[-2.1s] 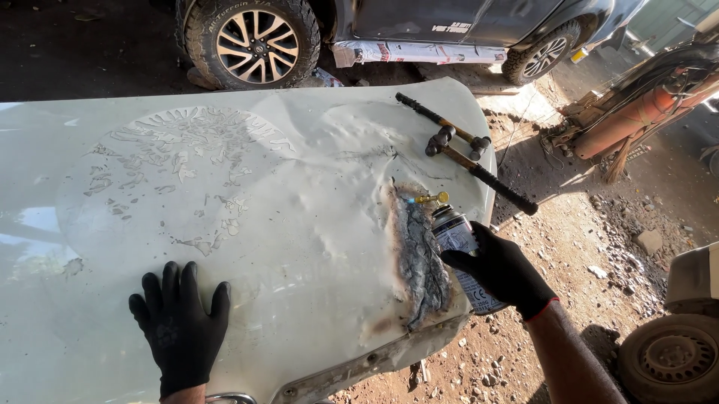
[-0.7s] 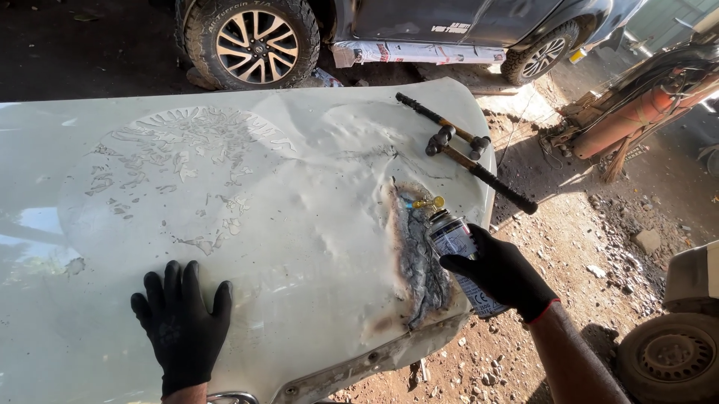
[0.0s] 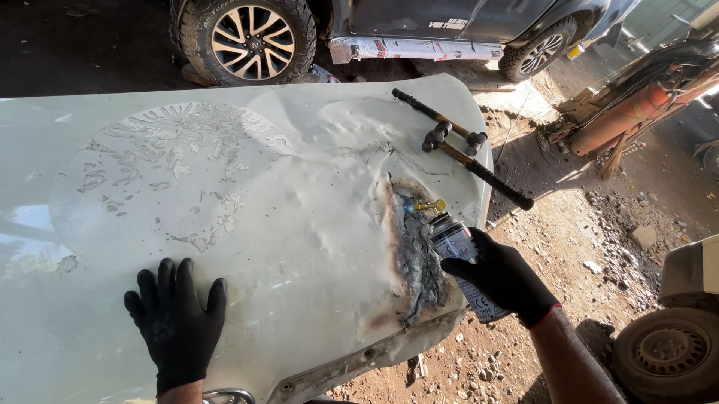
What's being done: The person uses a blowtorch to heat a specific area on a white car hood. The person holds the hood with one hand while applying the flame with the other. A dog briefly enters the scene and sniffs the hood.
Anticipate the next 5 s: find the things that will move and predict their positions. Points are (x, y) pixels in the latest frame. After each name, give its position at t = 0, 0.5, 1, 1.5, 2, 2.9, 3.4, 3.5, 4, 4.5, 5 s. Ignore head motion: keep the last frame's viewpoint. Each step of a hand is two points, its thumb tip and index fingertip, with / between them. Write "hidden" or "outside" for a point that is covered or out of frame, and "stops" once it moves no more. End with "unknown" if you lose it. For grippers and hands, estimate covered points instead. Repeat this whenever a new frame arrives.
gas canister blowtorch with brass nozzle: (462, 259) (459, 261) (457, 263) (458, 267) (456, 272) (458, 273) (460, 287) (458, 290) (432, 298) (424, 306) (426, 306)
left hand: (218, 284)/(184, 264) (215, 283)/(182, 264) (216, 283)/(184, 263) (217, 283)/(183, 263) (216, 282)/(183, 263) (217, 282)/(184, 264) (216, 282)/(183, 262) (214, 281)/(182, 260) (196, 229)/(167, 202) (179, 212)/(149, 190) (172, 210)/(137, 189)
right hand: (443, 264)/(469, 232) (443, 267)/(463, 234) (442, 270)/(463, 235) (442, 274)/(465, 239) (441, 281)/(464, 243) (444, 280)/(466, 244) (441, 293)/(464, 255) (439, 296)/(461, 258) (415, 311)/(451, 270) (405, 324)/(442, 276) (410, 324)/(438, 280)

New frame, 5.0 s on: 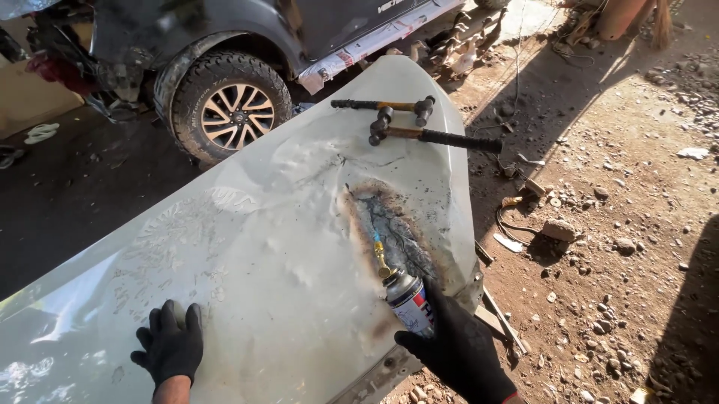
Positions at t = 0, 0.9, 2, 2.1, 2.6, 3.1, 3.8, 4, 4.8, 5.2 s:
right hand: (400, 338)/(420, 280) (393, 330)/(418, 268) (396, 332)/(420, 277) (397, 335)/(419, 280) (400, 336)/(423, 276) (405, 338)/(432, 272) (406, 342)/(434, 275) (407, 341)/(436, 275) (403, 337)/(428, 275) (406, 329)/(438, 266)

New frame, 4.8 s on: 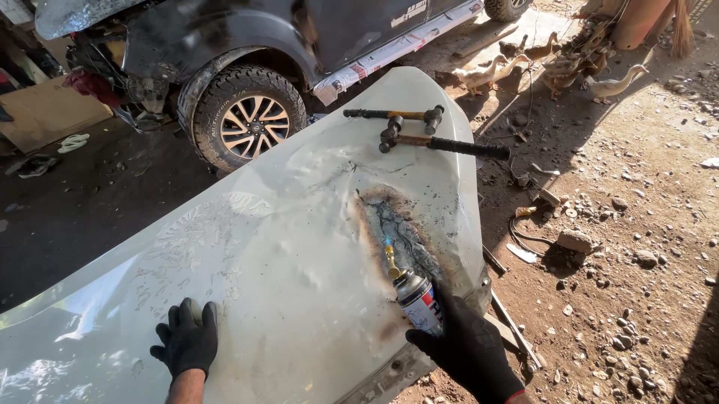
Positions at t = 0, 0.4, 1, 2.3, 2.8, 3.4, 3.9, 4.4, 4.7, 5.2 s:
gas canister blowtorch with brass nozzle: (422, 310) (431, 302) (420, 307) (446, 264) (435, 247) (423, 234) (413, 232) (408, 231) (409, 231) (416, 234)
right hand: (411, 335)/(436, 277) (414, 328)/(446, 268) (407, 334)/(432, 277) (427, 279)/(443, 231) (418, 262)/(431, 217) (407, 249)/(422, 205) (398, 248)/(413, 206) (394, 247)/(410, 204) (394, 247)/(410, 204) (401, 251)/(418, 205)

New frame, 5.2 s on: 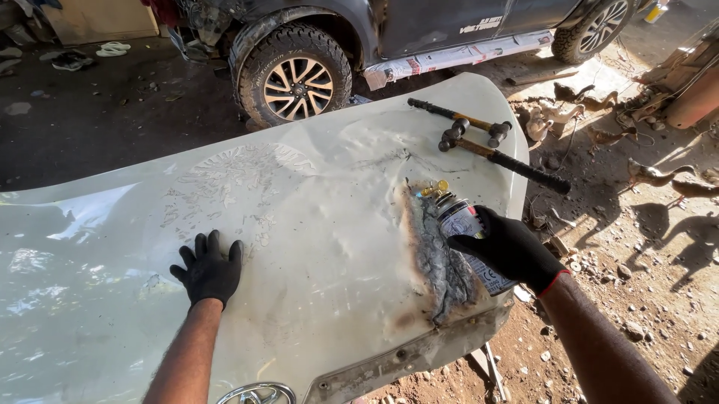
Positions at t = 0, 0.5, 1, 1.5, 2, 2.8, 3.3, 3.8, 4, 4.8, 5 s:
gas canister blowtorch with brass nozzle: (469, 235) (465, 234) (470, 237) (459, 226) (475, 247) (476, 262) (487, 259) (489, 263) (486, 266) (483, 273) (483, 274)
right hand: (452, 245)/(476, 209) (449, 246)/(472, 209) (455, 248)/(476, 210) (443, 240)/(466, 205) (459, 258)/(481, 219) (458, 275)/(480, 231) (471, 268)/(493, 228) (475, 272)/(499, 234) (472, 276)/(495, 234) (466, 285)/(488, 243) (466, 287)/(488, 246)

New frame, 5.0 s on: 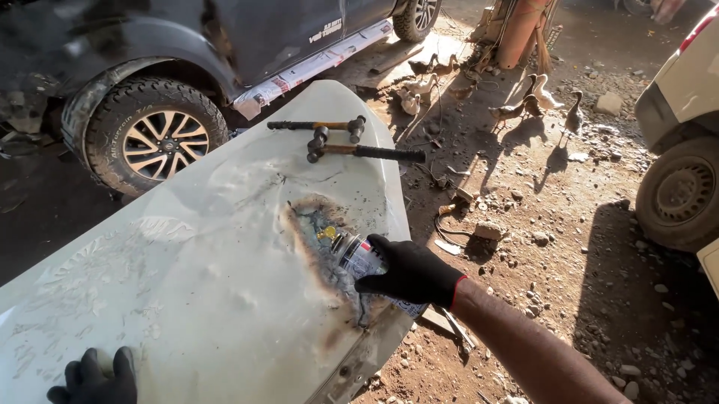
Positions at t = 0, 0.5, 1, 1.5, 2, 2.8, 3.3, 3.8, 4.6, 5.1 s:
gas canister blowtorch with brass nozzle: (372, 267) (374, 268) (372, 272) (374, 278) (378, 284) (381, 290) (381, 294) (385, 295) (390, 302) (389, 303)
right hand: (358, 287)/(370, 238) (361, 286)/(372, 236) (362, 295)/(371, 237) (365, 300)/(374, 242) (369, 304)/(379, 246) (372, 310)/(380, 253) (371, 315)/(378, 256) (376, 317)/(380, 260) (378, 321)/(385, 266) (376, 323)/(382, 266)

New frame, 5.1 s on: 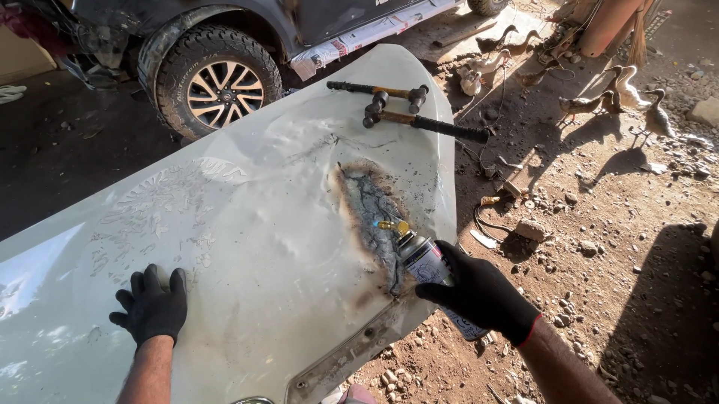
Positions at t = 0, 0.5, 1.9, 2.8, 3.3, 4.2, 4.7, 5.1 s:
gas canister blowtorch with brass nozzle: (434, 276) (432, 281) (438, 304) (443, 307) (446, 305) (445, 281) (447, 294) (454, 306)
right hand: (419, 292)/(432, 240) (419, 299)/(428, 245) (426, 321)/(437, 264) (428, 323)/(441, 266) (430, 320)/(442, 268) (430, 298)/(449, 250) (429, 310)/(446, 257) (436, 321)/(449, 267)

